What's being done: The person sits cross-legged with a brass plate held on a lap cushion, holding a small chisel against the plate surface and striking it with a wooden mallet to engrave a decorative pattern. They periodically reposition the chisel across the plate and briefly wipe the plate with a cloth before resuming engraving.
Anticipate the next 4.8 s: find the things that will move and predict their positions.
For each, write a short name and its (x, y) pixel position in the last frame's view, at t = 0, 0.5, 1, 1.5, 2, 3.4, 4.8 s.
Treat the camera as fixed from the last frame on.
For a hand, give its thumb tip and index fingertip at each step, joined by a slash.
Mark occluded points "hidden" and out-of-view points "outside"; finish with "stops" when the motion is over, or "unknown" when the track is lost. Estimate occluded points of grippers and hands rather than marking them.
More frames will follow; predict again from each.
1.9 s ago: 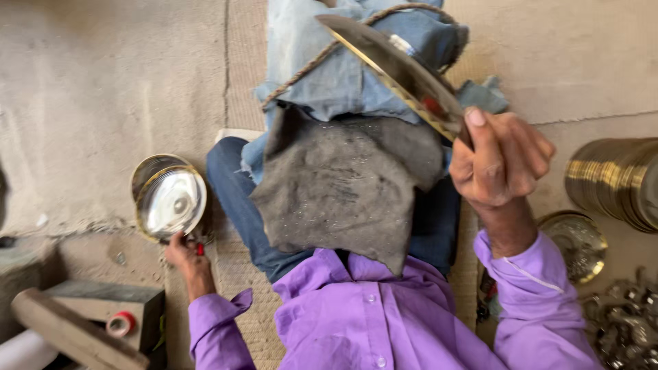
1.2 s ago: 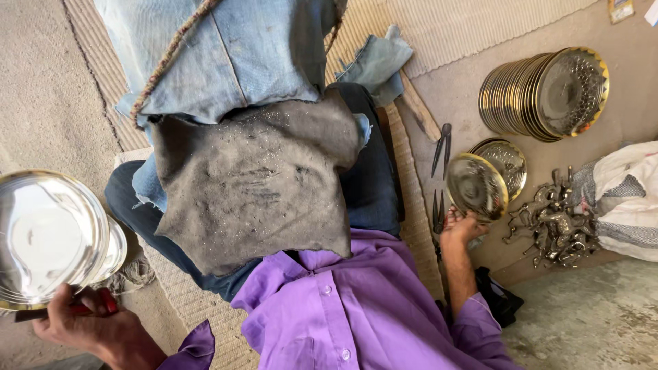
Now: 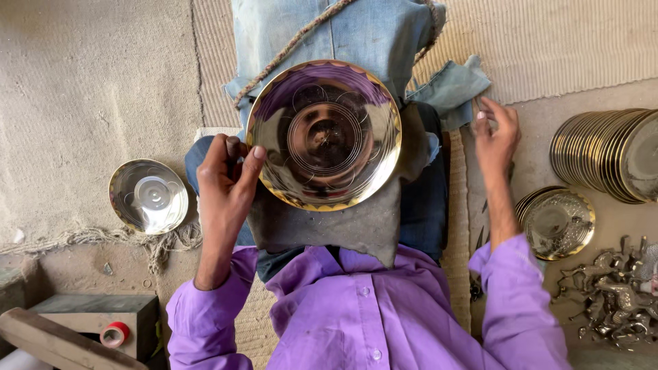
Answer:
brass plate with concentric rings: (324, 136) (300, 165) (324, 231) (333, 249) (338, 262) (359, 216) (359, 216)
small red-banded chisel: (236, 156) (198, 166) (234, 296) (248, 322) (265, 299) (200, 316) (229, 302)
blue wiping cloth: (452, 89) (413, 112) (352, 185) (356, 209) (346, 271) (544, 355) (544, 355)
left hand: (260, 147)/(240, 163) (222, 165)/(207, 181) (255, 301)/(263, 224) (261, 341)/(288, 247) (276, 309)/(299, 243) (199, 298)/(190, 307) (227, 288)/(215, 291)
right hand: (473, 86)/(479, 63) (411, 83)/(421, 78) (335, 198)/(347, 188) (349, 226)/(346, 225) (319, 258)/(330, 255) (429, 257)/(432, 229) (426, 247)/(432, 229)

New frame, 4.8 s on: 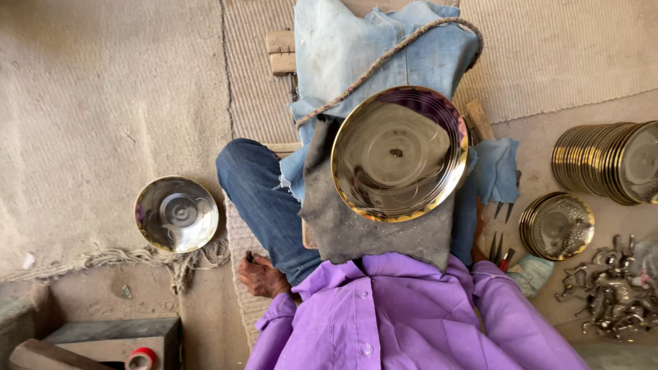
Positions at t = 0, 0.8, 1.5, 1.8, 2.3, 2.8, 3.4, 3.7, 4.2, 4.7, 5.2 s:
brass plate with concentric rings: (399, 154) (399, 154) (399, 154) (399, 154) (399, 154) (483, 186) (501, 189) (501, 186) (505, 179) (512, 184) (542, 179)
small red-banded chisel: (250, 258) (272, 148) (343, 149) (311, 144) (308, 148) (377, 166) (409, 164) (413, 173) (428, 166) (444, 172) (483, 185)
braided rope: (393, 51) (393, 51) (480, 99) (430, 107) (417, 118) (419, 142) (425, 139) (440, 141) stops
left hand: (248, 242)/(234, 246) (278, 131)/(274, 120) (357, 141)/(354, 128) (332, 126)/(325, 120) (326, 134)/(323, 121) (378, 158)/(383, 138) (401, 163)/(416, 133) (407, 166)/(421, 135) (426, 154)/(439, 121) (436, 159)/(450, 127) (469, 201)/(492, 179)
right hand: (461, 192)/(466, 172) (562, 52)/(566, 33) (638, 29)/(642, 28) (571, 67)/(574, 46) (546, 127)/(542, 124) (530, 161)/(545, 134) (541, 163)/(561, 139) (544, 170)/(559, 148) (545, 182)/(565, 161) (550, 195)/(579, 174) (587, 188)/(614, 164)

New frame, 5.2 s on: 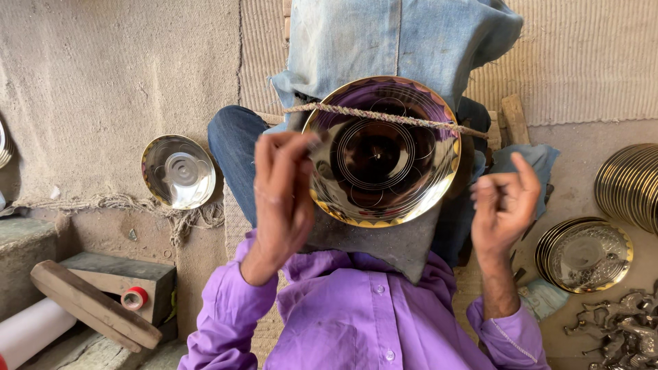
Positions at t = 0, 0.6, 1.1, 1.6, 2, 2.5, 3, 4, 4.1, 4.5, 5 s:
small red-banded chisel: (314, 141) (380, 161) (394, 162) (398, 159) (410, 158) (395, 167) (385, 173) (438, 168) (444, 169) (457, 184) (460, 207)
dark wooden mallet: hidden (496, 201) (584, 161) (593, 122) (517, 113) (479, 139) (476, 126) (544, 139) (525, 156) (526, 188) (524, 222)
left hand: (306, 154)/(315, 135) (391, 178)/(386, 145) (399, 178)/(396, 138) (404, 178)/(399, 138) (409, 179)/(412, 139) (402, 175)/(388, 140) (401, 177)/(377, 155) (427, 186)/(446, 142) (430, 186)/(454, 145) (438, 203)/(477, 164) (438, 221)/(488, 195)
right hand: (484, 172)/(513, 153) (490, 198)/(504, 178) (523, 231)/(541, 185) (527, 204)/(569, 150) (524, 184)/(550, 116) (547, 170)/(514, 103) (578, 156)/(510, 103) (568, 193)/(587, 167) (558, 208)/(571, 150) (538, 233)/(566, 177) (515, 250)/(573, 214)

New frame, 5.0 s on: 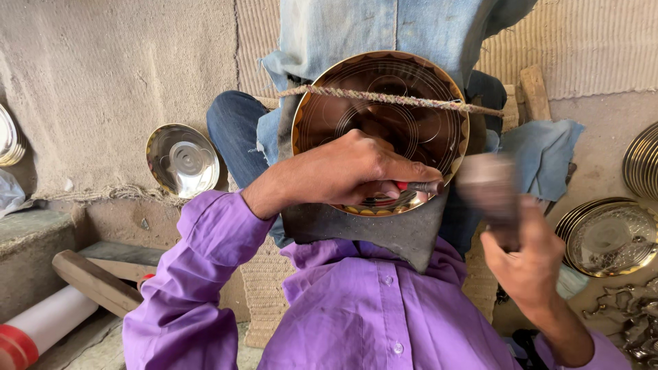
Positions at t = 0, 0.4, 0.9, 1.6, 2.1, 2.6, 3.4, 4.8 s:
small red-banded chisel: (417, 187) (417, 170) (391, 145) (354, 152) (358, 148) (385, 136) (445, 177) (362, 154)
dark wooden mallet: (496, 200) (581, 210) (525, 123) (442, 119) (543, 36) (480, 93) (521, 195) (451, 116)
left hand: (398, 201)/(441, 175) (395, 183)/(440, 153) (378, 164)/(398, 120) (368, 154)/(339, 129) (379, 152)/(350, 134) (395, 154)/(382, 117) (425, 192)/(470, 160) (379, 158)/(359, 137)
right hand: (486, 227)/(534, 191) (507, 220)/(561, 203) (506, 197)/(526, 129) (542, 142)/(458, 91) (539, 113)/(518, 2) (561, 139)/(514, 59) (511, 228)/(559, 196) (552, 137)/(481, 62)

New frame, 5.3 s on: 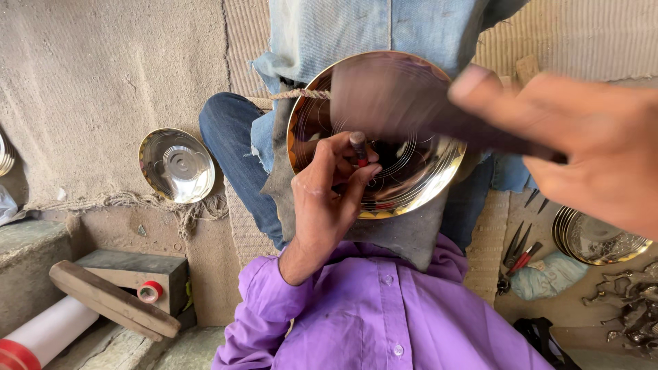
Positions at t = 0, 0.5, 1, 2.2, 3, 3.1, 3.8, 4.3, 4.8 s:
small red-banded chisel: (360, 151) (416, 166) (426, 211) (443, 170) (386, 139) (378, 143) (398, 137) (452, 169) (451, 211)
dark wooden mallet: (437, 111) (518, 164) (479, 227) (587, 231) (504, 87) (483, 114) (655, 96) (573, 165) (524, 244)
left hand: (374, 165)/(356, 138) (402, 189)/(429, 148) (407, 220)/(460, 213) (423, 190)/(467, 150) (393, 156)/(382, 117) (389, 158)/(371, 113) (407, 158)/(399, 118) (437, 187)/(476, 148) (428, 218)/(486, 216)
right hand: (523, 146)/(475, 82) (517, 211)/(541, 152) (482, 231)/(505, 227) (524, 237)/(628, 228) (541, 154)/(517, 83) (555, 139)/(504, 87) (576, 140)/(593, 127) (528, 219)/(563, 183) (499, 238)/(546, 245)

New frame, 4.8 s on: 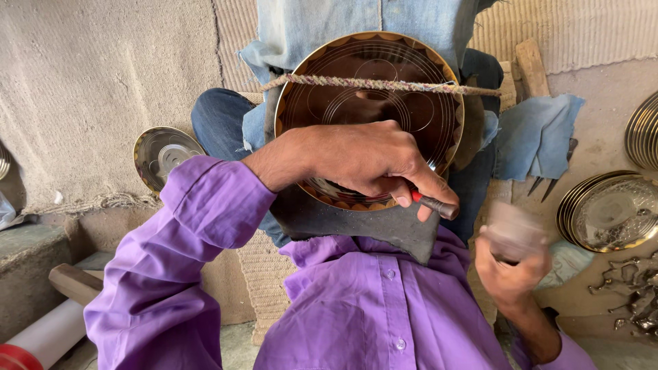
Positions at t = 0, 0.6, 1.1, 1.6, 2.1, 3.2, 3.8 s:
small red-banded chisel: (431, 203) (421, 161) (372, 136) (365, 137) (409, 148) (425, 211) (411, 157)
dark wooden mallet: (512, 234) (503, 165) (452, 106) (455, 117) (614, 122) (478, 229) (506, 179)
left hand: (410, 211)/(465, 207) (405, 177)/(439, 140) (374, 157)/(373, 115) (378, 155)/(362, 115) (403, 175)/(416, 123) (402, 213)/(453, 216) (396, 181)/(423, 141)
right hand: (488, 229)/(533, 234) (504, 203)/(549, 155) (515, 153)/(492, 70) (537, 156)/(483, 92) (539, 194)/(570, 163) (478, 239)/(494, 234) (485, 210)/(537, 180)

